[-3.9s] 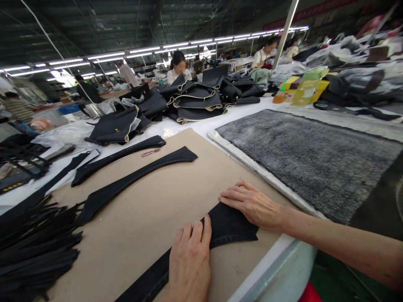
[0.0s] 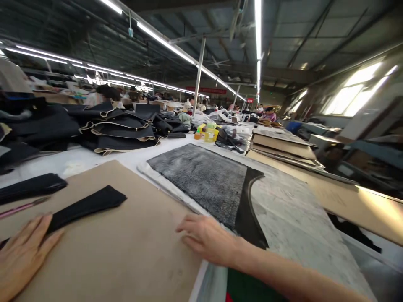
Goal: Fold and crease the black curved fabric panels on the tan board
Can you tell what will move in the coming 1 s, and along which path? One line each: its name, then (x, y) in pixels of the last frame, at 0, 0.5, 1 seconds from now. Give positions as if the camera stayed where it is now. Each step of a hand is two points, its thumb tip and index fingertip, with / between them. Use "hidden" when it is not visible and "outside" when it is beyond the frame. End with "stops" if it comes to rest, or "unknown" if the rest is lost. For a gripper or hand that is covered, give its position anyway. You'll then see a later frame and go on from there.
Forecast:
right hand: (185, 233)/(177, 229) (264, 233)/(260, 219) (263, 230)/(256, 212)

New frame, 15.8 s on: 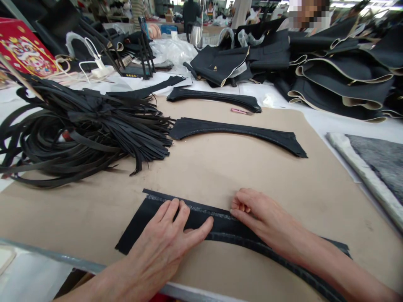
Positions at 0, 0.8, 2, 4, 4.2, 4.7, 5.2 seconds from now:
black curved fabric panel: (217, 225) (220, 224) (223, 226) (210, 229) (221, 231) (220, 227) (223, 230)
left hand: (183, 232)/(210, 219) (181, 234)/(212, 217) (177, 231)/(208, 209) (144, 192)/(154, 188) (150, 191)/(155, 192) (157, 192)/(157, 190) (148, 193)/(153, 196)
right hand: (233, 207)/(238, 217) (232, 209)/(239, 220) (239, 211)/(239, 213) (232, 222)/(231, 209) (181, 204)/(176, 198) (175, 204)/(164, 204) (173, 200)/(169, 199)

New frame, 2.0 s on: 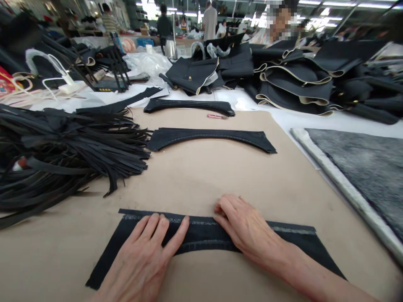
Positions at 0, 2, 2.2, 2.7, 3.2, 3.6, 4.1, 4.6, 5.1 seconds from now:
black curved fabric panel: (205, 233) (189, 240) (200, 240) (200, 235) (203, 238) (205, 240) (204, 239) (205, 239) (230, 242)
left hand: (158, 248)/(188, 218) (119, 212)/(131, 206) (126, 210)/(131, 210) (135, 209)/(134, 208) (124, 212)/(129, 215) (125, 213)/(129, 218) (127, 228)/(132, 226) (106, 228)/(130, 215) (127, 232)/(151, 217)
right hand: (219, 215)/(219, 217) (209, 228)/(209, 215) (160, 218)/(154, 213) (156, 219)/(143, 221) (152, 216)/(148, 215) (153, 213)/(144, 216) (155, 227)/(145, 231) (155, 229)/(143, 226) (177, 227)/(173, 231)

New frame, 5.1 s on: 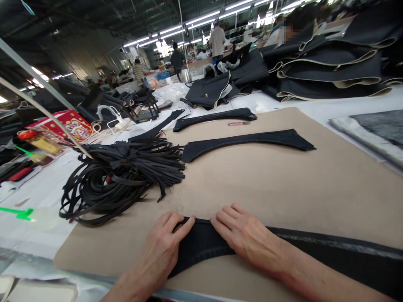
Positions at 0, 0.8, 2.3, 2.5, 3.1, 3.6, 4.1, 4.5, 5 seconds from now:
black curved fabric panel: (277, 242) (286, 243) (268, 240) (271, 240) (288, 243) (290, 240) (295, 243) (298, 243) (304, 243)
left hand: (180, 230)/(196, 218) (202, 238)/(217, 220) (233, 242)/(258, 228) (235, 241)/(258, 227) (270, 248)/(286, 233) (271, 243)/(293, 232) (295, 250)/(317, 235) (294, 244)/(325, 233) (315, 247)/(334, 239)
right hand: (220, 228)/(217, 231) (225, 235)/(221, 230) (288, 236)/(288, 240) (292, 241)/(283, 236) (302, 239)/(294, 236) (340, 248)/(317, 238) (346, 248)/(326, 239) (392, 253)/(356, 241) outside/(374, 240)

